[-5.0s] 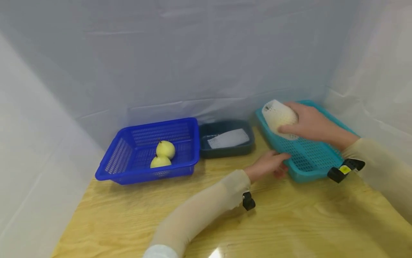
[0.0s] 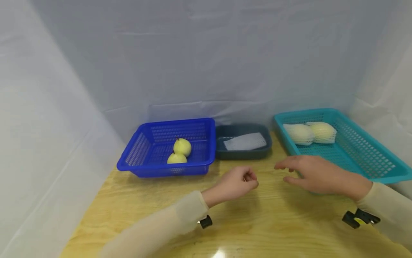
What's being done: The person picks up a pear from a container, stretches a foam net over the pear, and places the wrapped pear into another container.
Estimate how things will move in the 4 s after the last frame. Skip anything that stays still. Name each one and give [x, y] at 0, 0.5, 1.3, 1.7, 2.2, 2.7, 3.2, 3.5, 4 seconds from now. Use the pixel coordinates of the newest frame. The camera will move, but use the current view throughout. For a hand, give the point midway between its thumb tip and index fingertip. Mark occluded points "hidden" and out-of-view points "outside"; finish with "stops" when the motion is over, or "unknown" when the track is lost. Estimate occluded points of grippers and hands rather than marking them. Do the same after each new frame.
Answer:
left hand: [250, 181] [218, 176] [164, 159] [142, 155] [125, 151] [125, 162] [125, 163] stops
right hand: [271, 173] [265, 178] [262, 181] [260, 182] [257, 183] [250, 180] [226, 163] [211, 150] [188, 136]

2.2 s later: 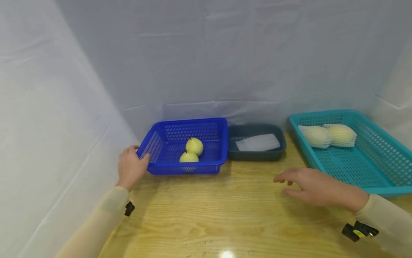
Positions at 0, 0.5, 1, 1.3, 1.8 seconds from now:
left hand: [140, 149] [139, 159] [139, 160] stops
right hand: [269, 185] [262, 182] [238, 164] [223, 150] [200, 136]

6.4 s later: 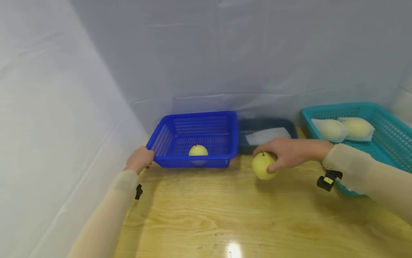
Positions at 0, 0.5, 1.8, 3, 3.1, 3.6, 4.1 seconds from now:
yellow pear: [264, 166] [265, 179] stops
left hand: [148, 156] [148, 155] [186, 140] [236, 171] [236, 172] [238, 176] [236, 178]
right hand: [253, 163] [255, 175] [252, 173] [264, 160] [265, 154] [263, 134] [262, 130]

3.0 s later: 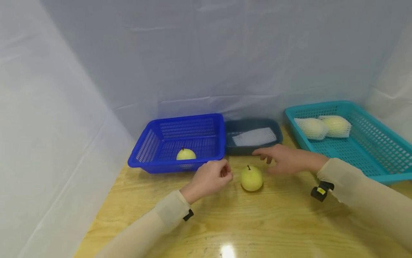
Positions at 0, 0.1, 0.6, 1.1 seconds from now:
right hand: [252, 161] [252, 155] [250, 135] [249, 130]

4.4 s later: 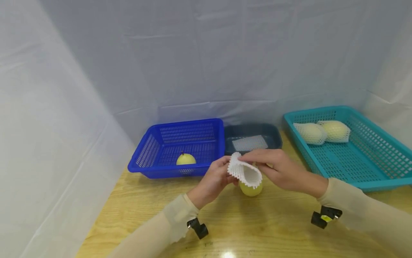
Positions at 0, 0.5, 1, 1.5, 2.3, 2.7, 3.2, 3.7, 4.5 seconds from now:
white foam net sleeve: [245, 171] [248, 174] [247, 174] [252, 175] [251, 180] stops
left hand: [232, 161] [235, 167] [234, 167] [234, 170] [233, 176] [232, 177] [232, 177] [231, 169] [242, 182]
right hand: [240, 160] [239, 155] [246, 153] [250, 158] [250, 166] [251, 168] [253, 171] [254, 168] [251, 171]

